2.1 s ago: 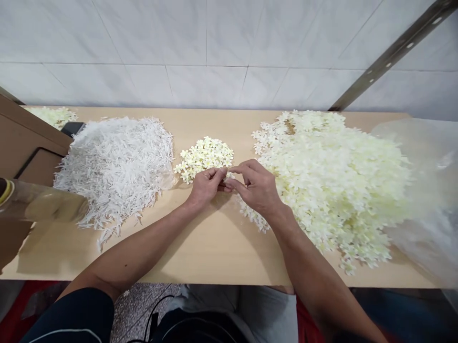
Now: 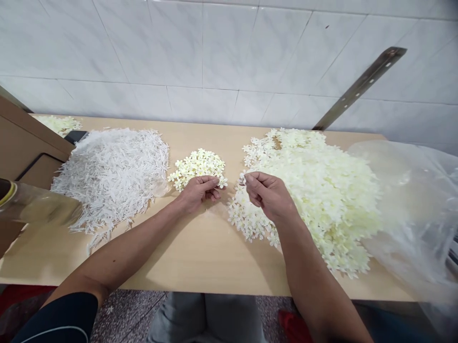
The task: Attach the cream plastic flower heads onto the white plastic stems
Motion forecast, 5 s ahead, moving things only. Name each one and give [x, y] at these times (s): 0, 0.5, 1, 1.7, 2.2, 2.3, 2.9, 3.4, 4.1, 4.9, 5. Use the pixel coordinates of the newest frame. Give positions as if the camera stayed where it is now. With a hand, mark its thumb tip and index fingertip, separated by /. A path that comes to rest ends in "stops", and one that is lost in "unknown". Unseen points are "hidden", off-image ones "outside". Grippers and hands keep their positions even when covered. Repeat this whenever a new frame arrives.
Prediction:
cream plastic flower head: [243, 178] [223, 185] [221, 186] [233, 181] [222, 186] [222, 186] [220, 186] [221, 184] stops
right hand: [248, 177]/[246, 184] [224, 187]/[222, 181] [224, 185]/[222, 186] [236, 180]/[237, 185] [222, 189]/[222, 184] [223, 187]/[223, 185] [222, 185]/[221, 187] [224, 180]/[224, 186] stops

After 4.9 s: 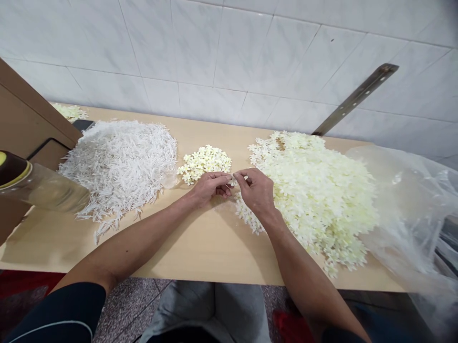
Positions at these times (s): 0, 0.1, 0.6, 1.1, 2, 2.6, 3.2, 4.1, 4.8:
cream plastic flower head: [234, 176] [234, 176] [237, 174] [245, 170] [240, 180] [244, 180] [246, 179] [243, 183] [260, 182]
right hand: [238, 174]/[236, 177] [237, 174]/[236, 177] [240, 172]/[239, 176] [248, 169]/[248, 171] [242, 179]/[243, 188] [247, 178]/[250, 188] [247, 172]/[256, 188] [246, 184]/[248, 190] [260, 178]/[266, 193]

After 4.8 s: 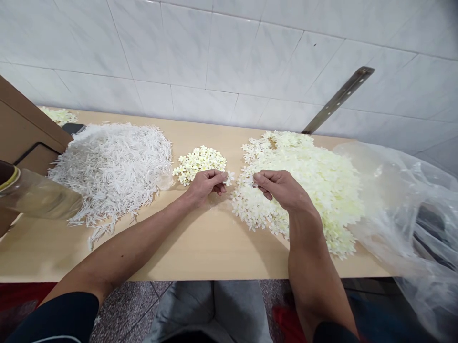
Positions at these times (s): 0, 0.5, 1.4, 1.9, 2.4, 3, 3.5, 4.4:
cream plastic flower head: hidden hidden [256, 185] [230, 181] [227, 178] stops
right hand: [254, 175]/[260, 190] [257, 175]/[256, 179] [257, 184]/[262, 193] [227, 182]/[227, 178] [230, 179]/[228, 180] [229, 177]/[227, 178] stops

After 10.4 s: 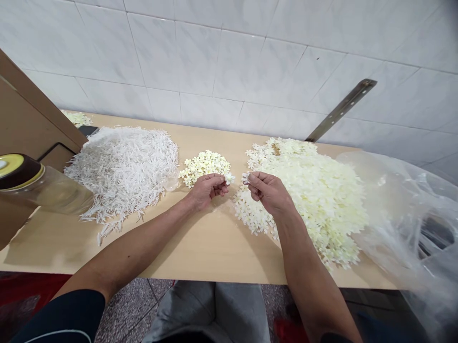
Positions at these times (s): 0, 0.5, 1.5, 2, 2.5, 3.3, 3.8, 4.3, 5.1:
white plastic stem with cream flowers: [229, 178] [233, 182] [231, 183] [230, 186] [232, 191] [232, 192] [231, 191] [233, 190] [231, 187]
cream plastic flower head: hidden [255, 185] [241, 179] [246, 179] [241, 184] [246, 185] hidden hidden hidden
cream plastic flower head: hidden hidden hidden hidden hidden hidden hidden [269, 182] [234, 186]
left hand: [226, 179]/[226, 182] [230, 182]/[229, 185] [230, 179]/[228, 184] [228, 182]/[226, 185] [231, 186]/[228, 189] [231, 188]/[228, 191] [230, 188]/[227, 190] [233, 187]/[229, 191] [233, 182]/[229, 188]
right hand: [248, 176]/[247, 182] [256, 185]/[258, 190] [244, 175]/[244, 186] [249, 177]/[252, 184] [244, 185]/[242, 179] [249, 179]/[250, 180] [258, 186]/[263, 192] [270, 182]/[269, 183] [234, 186]/[234, 187]

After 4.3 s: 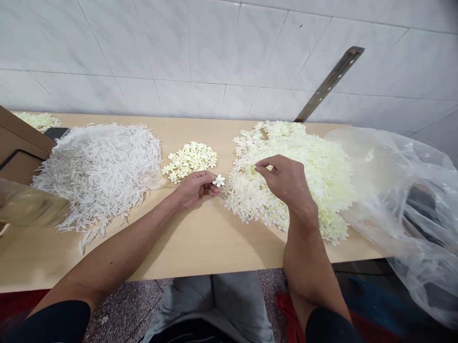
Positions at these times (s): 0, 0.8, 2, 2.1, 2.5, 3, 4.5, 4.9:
cream plastic flower head: [255, 168] [219, 176] [221, 174] [221, 174] [223, 174] [223, 174] [231, 170] [220, 174]
right hand: [257, 168]/[256, 169] [219, 177]/[221, 177] [220, 170]/[228, 166] [220, 171]/[227, 168] [223, 171]/[227, 173] [224, 172]/[228, 173] [234, 172]/[235, 169] [217, 177]/[222, 172]

